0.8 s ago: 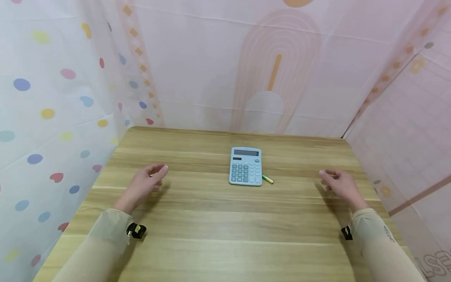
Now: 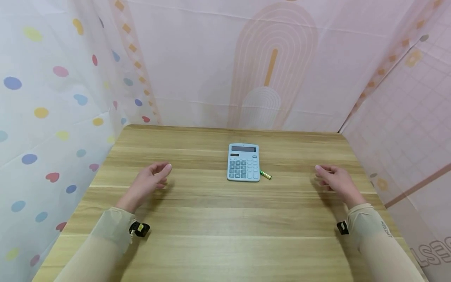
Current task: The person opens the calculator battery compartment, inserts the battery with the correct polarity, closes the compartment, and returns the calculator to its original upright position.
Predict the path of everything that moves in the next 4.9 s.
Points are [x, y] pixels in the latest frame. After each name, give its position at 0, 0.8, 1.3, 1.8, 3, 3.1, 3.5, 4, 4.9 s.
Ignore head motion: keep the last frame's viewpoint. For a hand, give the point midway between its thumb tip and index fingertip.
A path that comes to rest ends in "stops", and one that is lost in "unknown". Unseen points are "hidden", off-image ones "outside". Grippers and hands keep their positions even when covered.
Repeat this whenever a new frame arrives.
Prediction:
left hand: [161, 163] [168, 164] [172, 164] [179, 165] [202, 166] [203, 167] [208, 168] [212, 170] [216, 167]
right hand: [306, 165] [299, 166] [293, 165] [285, 165] [270, 166] [268, 166] [262, 167] [256, 169] [253, 167]

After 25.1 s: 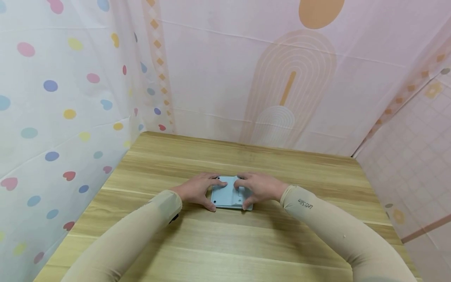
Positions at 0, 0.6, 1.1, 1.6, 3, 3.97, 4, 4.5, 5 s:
small light blue battery cover: [242, 190] [244, 190] [245, 189] [247, 189] [263, 177] [309, 175] [310, 175] [313, 180] [311, 182]
right hand: [228, 197] [229, 196] [230, 195] [230, 193] [252, 178] [295, 173] [296, 174] [298, 179] [298, 181]

